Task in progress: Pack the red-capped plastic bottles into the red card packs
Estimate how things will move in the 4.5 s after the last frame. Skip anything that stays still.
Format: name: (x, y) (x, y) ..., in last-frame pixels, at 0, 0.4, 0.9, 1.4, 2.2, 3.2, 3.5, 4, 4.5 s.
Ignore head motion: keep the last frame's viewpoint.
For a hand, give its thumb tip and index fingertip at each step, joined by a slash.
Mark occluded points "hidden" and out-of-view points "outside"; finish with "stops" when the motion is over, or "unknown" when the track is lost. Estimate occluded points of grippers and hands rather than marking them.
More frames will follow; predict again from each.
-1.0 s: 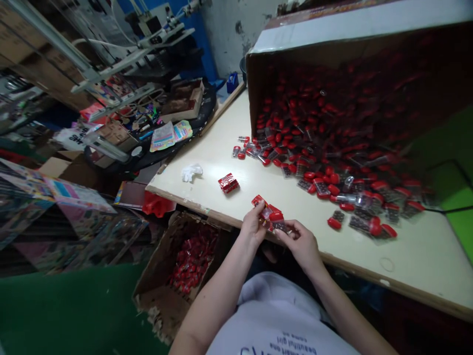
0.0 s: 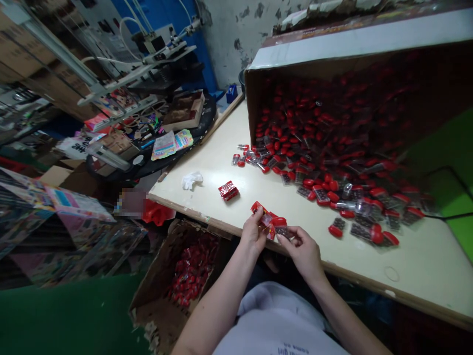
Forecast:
red-capped clear plastic bottle: (282, 229) (282, 229) (278, 231) (278, 230) (274, 231) (273, 231) stops
left hand: (261, 207)/(262, 212) (261, 208)/(263, 214) (267, 212)/(269, 215) (278, 224)/(281, 222) (274, 225)/(276, 225) (271, 227)/(274, 228) (265, 221)/(272, 225) stops
right hand: (280, 235)/(283, 231) (280, 234)/(283, 231) (277, 239)/(278, 235) (279, 238)/(278, 236) (274, 238)/(274, 237) (271, 236)/(272, 236) (271, 235)/(276, 230) (271, 244)/(275, 221) (275, 242)/(276, 227)

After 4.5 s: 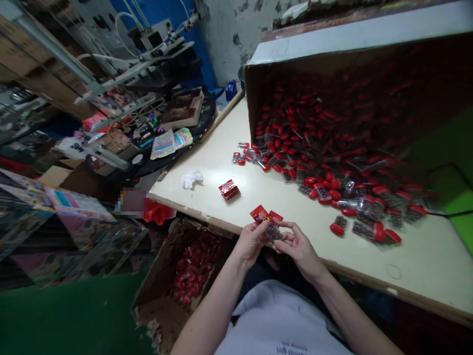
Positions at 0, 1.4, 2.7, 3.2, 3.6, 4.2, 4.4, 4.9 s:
red-capped clear plastic bottle: (338, 227) (338, 227) (283, 220) (290, 222) (282, 224) (284, 229) (275, 234) (278, 231)
red card pack: hidden hidden (269, 225) (269, 226) (269, 225) (261, 215) (260, 214) (265, 215)
left hand: (267, 222)/(275, 223) (270, 229)/(276, 232) (266, 223)/(267, 227) (268, 222)/(265, 226) (265, 220)/(268, 223) (265, 212)/(260, 219) (262, 210)/(262, 215) (268, 214)/(270, 215)
right hand: (277, 241)/(277, 226) (274, 241)/(277, 225) (278, 224)/(282, 222) (285, 225)/(287, 221) (278, 226)/(279, 225) (281, 236)/(281, 229) (273, 242)/(274, 235) (275, 238)/(273, 233)

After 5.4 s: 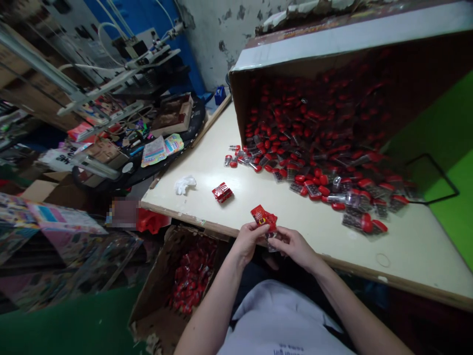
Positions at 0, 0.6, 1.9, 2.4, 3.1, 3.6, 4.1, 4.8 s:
red-capped clear plastic bottle: (272, 234) (274, 233) (266, 231) (265, 232) (266, 234) (267, 236) (270, 234) (185, 257)
red card pack: (261, 217) (260, 220) (256, 218) (256, 217) (263, 223) (262, 224) (264, 225) (184, 249)
left hand: (268, 226)/(273, 224) (270, 229)/(273, 227) (259, 220)/(265, 225) (259, 221)/(266, 226) (268, 231)/(272, 234) (264, 225)/(270, 232) (268, 229)/(275, 234) (193, 254)/(190, 259)
right hand: (271, 240)/(268, 238) (272, 238)/(272, 241) (270, 244)/(268, 220) (271, 243)/(270, 224) (273, 240)/(276, 238) (275, 248)/(278, 229) (275, 242)/(278, 227) (352, 218)/(352, 214)

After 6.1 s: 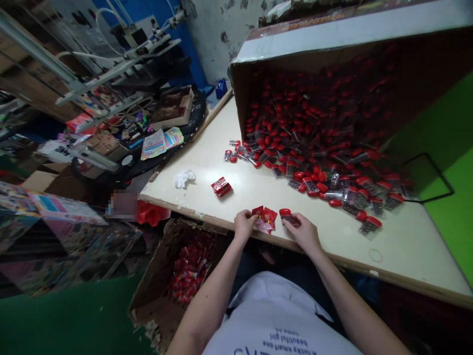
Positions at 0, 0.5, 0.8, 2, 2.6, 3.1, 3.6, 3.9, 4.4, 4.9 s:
red-capped clear plastic bottle: (288, 217) (282, 218) (280, 224) (272, 222) (270, 224) (274, 226) (272, 224) (270, 227) stops
left hand: (257, 215)/(254, 219) (258, 211)/(257, 215) (257, 207)/(253, 215) (257, 207)/(258, 213) (268, 215)/(274, 218) (270, 221)/(272, 222) (267, 218)/(270, 218) (266, 218)/(269, 218) (259, 213)/(267, 217) (255, 213)/(266, 218)
right hand: (284, 221)/(286, 218) (280, 223)/(280, 220) (281, 231)/(281, 226) (273, 228)/(272, 225) (270, 230)/(268, 227) stops

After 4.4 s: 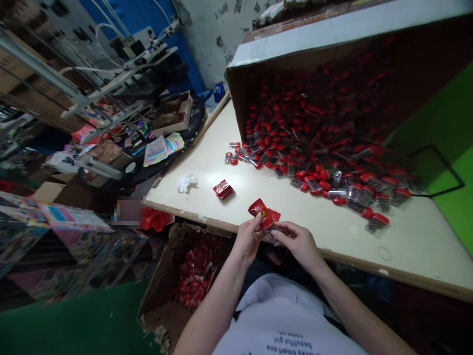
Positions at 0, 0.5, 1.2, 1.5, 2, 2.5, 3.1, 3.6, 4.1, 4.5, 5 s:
red-capped clear plastic bottle: (271, 229) (270, 230) (282, 219) (277, 217) (257, 219) (241, 223) (235, 218) (260, 222) (267, 221) (265, 221) (260, 221)
red card pack: (259, 211) (259, 212) (256, 212) (260, 207) (248, 206) (233, 209) (217, 212) (236, 208) (239, 207) (246, 208) (248, 207)
left hand: (261, 215)/(269, 219) (257, 215)/(268, 220) (253, 214)/(262, 214) (260, 212)/(269, 214) (246, 208)/(256, 212) (232, 211)/(242, 216) (216, 214)/(227, 216) (237, 210)/(238, 207) (237, 203)/(239, 206) (243, 203)/(246, 207) (249, 208)/(249, 208)
right hand: (274, 233)/(272, 225) (274, 233)/(271, 227) (283, 225)/(284, 217) (280, 224)/(281, 215) (262, 230)/(262, 205) (246, 233)/(237, 210) (236, 232)/(232, 205) (256, 239)/(262, 208) (265, 228)/(265, 208) (261, 229)/(264, 217) (258, 230)/(262, 219)

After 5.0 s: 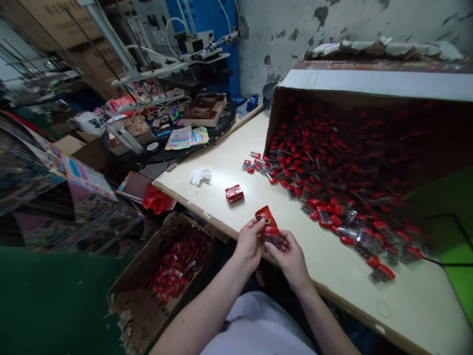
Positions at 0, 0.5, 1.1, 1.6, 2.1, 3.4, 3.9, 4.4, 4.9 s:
red-capped clear plastic bottle: (272, 236) (274, 233) (276, 234) (274, 236) (272, 232) (269, 250) (267, 244) stops
red card pack: (265, 218) (264, 218) (266, 218) (267, 219) (265, 218) (266, 232) (264, 224) stops
left hand: (266, 219)/(264, 220) (270, 226)/(274, 228) (271, 226)/(277, 227) (273, 231)/(277, 230) (263, 222)/(273, 227) (266, 232)/(270, 242) (263, 232)/(269, 241) (268, 237)/(270, 240) (265, 238)/(270, 244)
right hand: (269, 243)/(273, 234) (271, 241)/(271, 231) (273, 240)/(270, 231) (271, 242)/(278, 234) (272, 243)/(273, 222) (265, 267)/(265, 234) (272, 247)/(270, 247) stops

